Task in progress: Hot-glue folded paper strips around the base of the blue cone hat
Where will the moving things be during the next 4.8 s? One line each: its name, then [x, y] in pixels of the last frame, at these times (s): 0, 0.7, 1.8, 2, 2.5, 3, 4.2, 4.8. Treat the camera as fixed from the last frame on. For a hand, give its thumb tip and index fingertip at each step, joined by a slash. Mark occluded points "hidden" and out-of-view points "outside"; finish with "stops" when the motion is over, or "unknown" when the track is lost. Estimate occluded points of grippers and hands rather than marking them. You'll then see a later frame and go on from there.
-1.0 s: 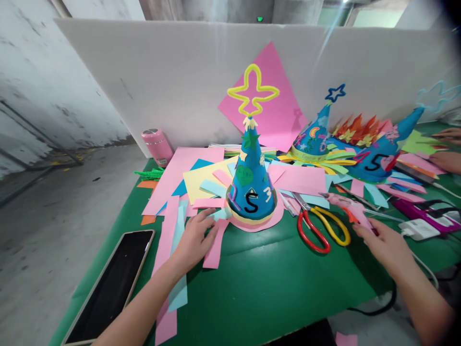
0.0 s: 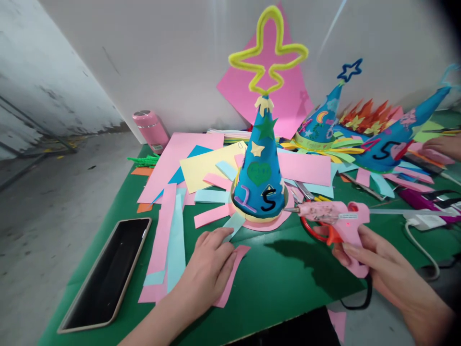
folded pink paper strip: [231, 276] [242, 268] stops
pink hot glue gun: [340, 221] [303, 235] [280, 235] [279, 235] [281, 237] [287, 238] [303, 240] [349, 211]
left hand: [235, 254]/[237, 259] [244, 248]/[247, 252] [246, 245]/[245, 252] stops
right hand: [343, 241]/[340, 239] [304, 261]/[297, 249] [283, 256]/[276, 233] [283, 256]/[275, 231] [285, 256]/[276, 235] [289, 258]/[282, 239] [304, 262]/[301, 251] [346, 228]/[350, 223]

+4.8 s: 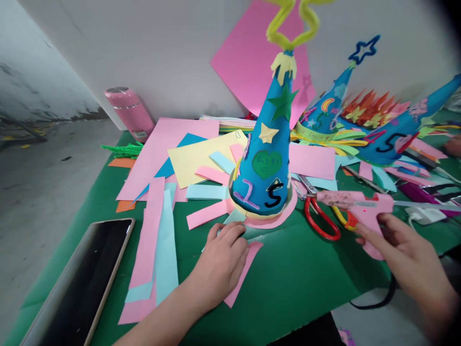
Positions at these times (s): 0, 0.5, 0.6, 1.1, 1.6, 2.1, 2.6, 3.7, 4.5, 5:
folded pink paper strip: [243, 273] [243, 266] [243, 263] [241, 255] [266, 246] [268, 258] [250, 251] stops
pink hot glue gun: [362, 208] [344, 194] [345, 194] [348, 198] stops
left hand: [247, 247]/[249, 253] [242, 243]/[249, 247] [241, 242]/[248, 245] [239, 238]/[241, 247] [238, 238]/[242, 231] [244, 245]/[246, 242] [237, 237]/[243, 239] [240, 239]/[251, 224] stops
right hand: [357, 226]/[358, 220] [352, 202]/[352, 202] [353, 202]/[356, 199] [262, 238]/[265, 234] [279, 232]/[280, 232] [278, 239]/[274, 237] [262, 232]/[255, 228] [262, 231]/[253, 225] [262, 236]/[250, 224] [262, 236]/[251, 226]

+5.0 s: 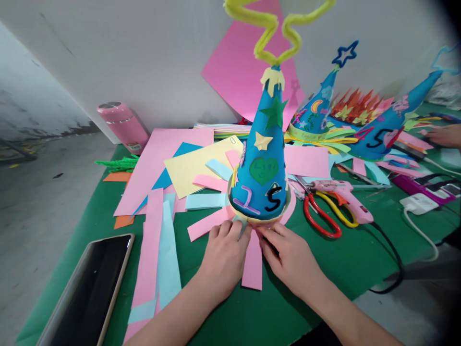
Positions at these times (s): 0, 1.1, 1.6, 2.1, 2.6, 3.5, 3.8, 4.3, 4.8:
left hand: [243, 242]/[253, 228] [249, 241]/[252, 228] stops

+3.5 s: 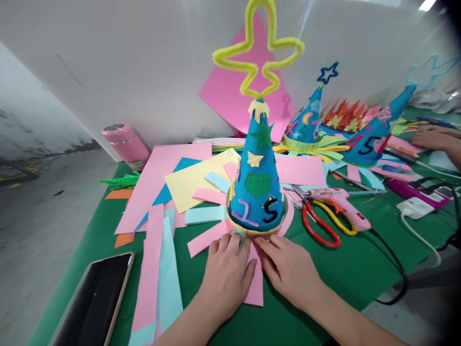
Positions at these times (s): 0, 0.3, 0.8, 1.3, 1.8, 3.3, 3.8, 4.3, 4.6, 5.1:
blue cone hat with yellow star topper: [257, 175] [257, 175] [257, 175] [257, 175] [257, 175] [257, 175] [257, 175] [255, 185] stops
folded pink paper strip: [256, 276] [256, 275] [257, 278] [257, 278] [256, 276] [250, 267] [253, 255] [249, 251] [248, 251] [248, 263]
left hand: [252, 258]/[252, 242] [251, 257]/[253, 240] [251, 256]/[253, 241] [251, 256]/[253, 239] [252, 256]/[253, 241] [250, 262]/[253, 247] [270, 279]/[266, 262] [269, 260]/[264, 248] [269, 260]/[263, 250] [256, 262]/[253, 250]
right hand: [264, 255]/[253, 240] [265, 255]/[253, 241] [264, 255]/[253, 241] [264, 255]/[253, 240] [265, 256]/[253, 242] [283, 246]/[275, 240] [294, 189]/[303, 154] [274, 193]/[280, 154] [269, 199]/[278, 157] [266, 199]/[276, 150]

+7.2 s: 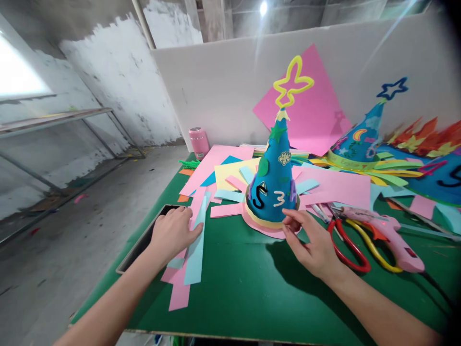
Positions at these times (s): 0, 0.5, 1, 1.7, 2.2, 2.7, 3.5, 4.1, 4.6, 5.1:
long light blue paper strip: [195, 245] [193, 251] [162, 232] [274, 265] [273, 248] [260, 265] [251, 259] [270, 246] [257, 252] [262, 261]
left hand: [201, 222]/[193, 222] [206, 227]/[199, 230] [187, 211]/[180, 219] [282, 260]/[274, 270] [273, 250]/[269, 263] [264, 237]/[262, 246] [262, 233]/[261, 241] [253, 228]/[259, 238] [259, 232]/[262, 239] [264, 240]/[263, 253]
right hand: [287, 231]/[282, 213] [285, 234]/[278, 215] [285, 234]/[278, 215] [284, 235]/[283, 244] [284, 224]/[280, 227] [276, 250]/[261, 244] [273, 259]/[254, 244] [272, 245]/[265, 244] [272, 238]/[270, 234] [265, 238]/[269, 249]

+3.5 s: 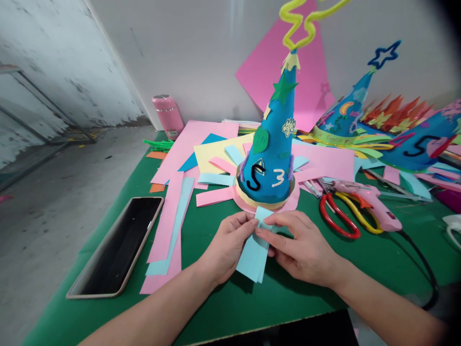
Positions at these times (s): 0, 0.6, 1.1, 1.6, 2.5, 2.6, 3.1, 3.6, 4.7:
long light blue paper strip: [254, 250] [277, 231] [261, 236] [266, 243] [267, 248] [266, 249] [263, 241] [275, 216] [285, 209]
left hand: [264, 219]/[263, 228] [255, 215]/[261, 225] [261, 219]/[264, 225] [268, 226]/[267, 240] [270, 229]/[268, 246] [268, 230]/[267, 246] [272, 232]/[267, 233] [271, 229]/[263, 246] [280, 254]/[273, 264]
right hand: [276, 244]/[256, 232] [279, 231]/[270, 231] [274, 222]/[271, 218] [268, 224]/[272, 234] [267, 226]/[271, 234] [267, 226]/[270, 233] [263, 211]/[270, 221] [284, 188]/[288, 201] [300, 183]/[301, 192]

